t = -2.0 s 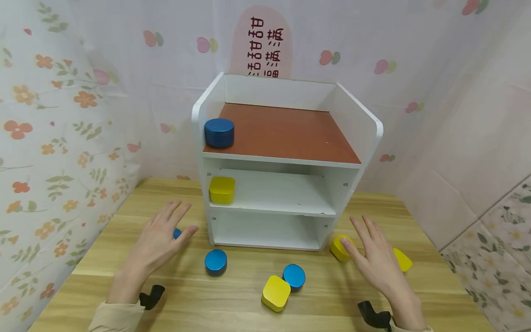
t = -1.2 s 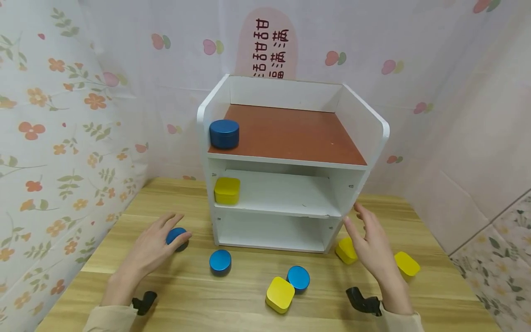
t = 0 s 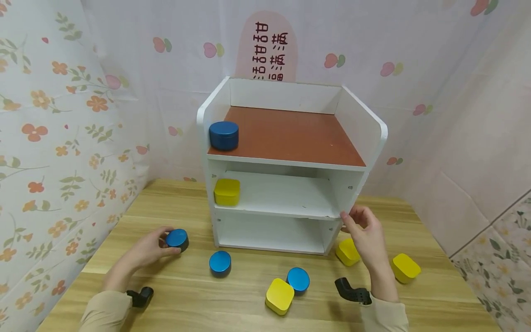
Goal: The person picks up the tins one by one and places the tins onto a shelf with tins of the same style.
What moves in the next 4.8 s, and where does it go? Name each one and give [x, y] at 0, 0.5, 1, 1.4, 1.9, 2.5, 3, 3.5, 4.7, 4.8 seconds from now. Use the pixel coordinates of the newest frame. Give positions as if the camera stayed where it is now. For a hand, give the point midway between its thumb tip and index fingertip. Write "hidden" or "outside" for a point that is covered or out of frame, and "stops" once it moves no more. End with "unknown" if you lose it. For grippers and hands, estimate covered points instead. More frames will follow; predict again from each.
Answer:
round blue tin: [178, 240] [177, 240] [177, 240] [176, 240] [179, 237] [189, 231] [196, 223] [203, 219] [244, 180] [246, 178]
left hand: [180, 242] [181, 243] [181, 243] [180, 243] [185, 239] [194, 232] [202, 225] [210, 220] [252, 182] [255, 179]

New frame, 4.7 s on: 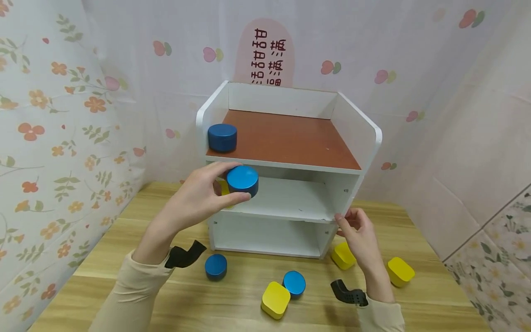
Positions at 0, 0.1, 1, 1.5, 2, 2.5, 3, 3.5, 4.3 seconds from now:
round blue tin: [243, 181] [246, 178] [261, 146] stops
left hand: [250, 183] [253, 180] [267, 147] [266, 139] [269, 136] [262, 160] [243, 194] [247, 226] [240, 263]

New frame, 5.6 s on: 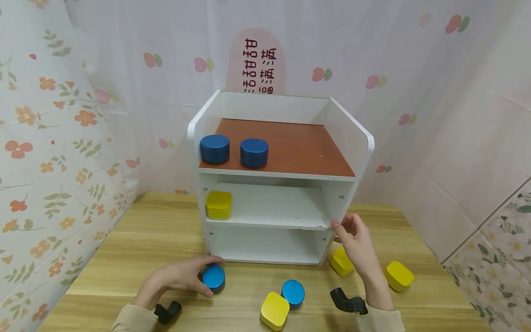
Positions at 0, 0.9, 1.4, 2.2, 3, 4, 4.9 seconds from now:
round blue tin: [213, 279] [217, 280] [217, 278] [220, 273] [226, 270] [238, 238] [286, 183]
left hand: [221, 280] [223, 282] [223, 282] [226, 275] [231, 270] [247, 240] [294, 185]

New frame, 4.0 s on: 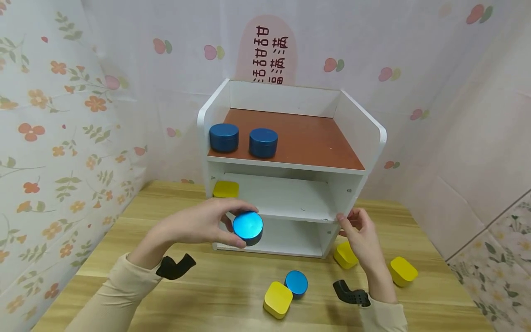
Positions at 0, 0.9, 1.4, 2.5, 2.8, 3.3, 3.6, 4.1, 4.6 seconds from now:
round blue tin: [248, 228] [298, 175] [307, 144] [301, 147] stops
left hand: [255, 231] [304, 177] [314, 145] [308, 143] [308, 144] [318, 140] [323, 153] [317, 192] [308, 235]

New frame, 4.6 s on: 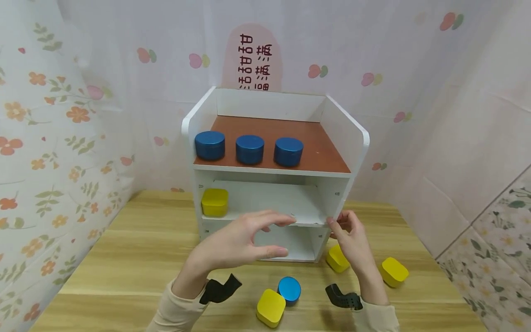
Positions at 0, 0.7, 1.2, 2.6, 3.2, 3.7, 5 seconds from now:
round blue tin: [289, 290] [289, 290] [289, 290] [296, 289] [285, 272] [278, 261] [327, 167]
left hand: [295, 239] [299, 269] [301, 280] [303, 294] [295, 277] [289, 264] [338, 170]

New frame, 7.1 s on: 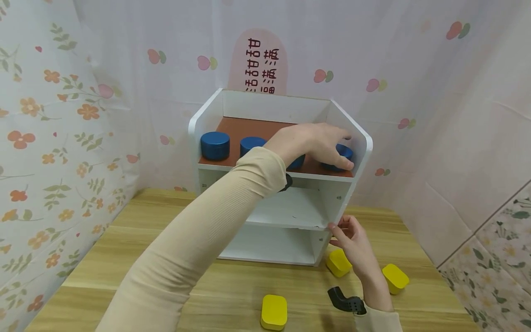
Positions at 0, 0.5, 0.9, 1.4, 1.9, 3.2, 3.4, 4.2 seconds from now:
left hand: [357, 151] [359, 149] [345, 150] [309, 152] [239, 191] [204, 217] [206, 222] [209, 223]

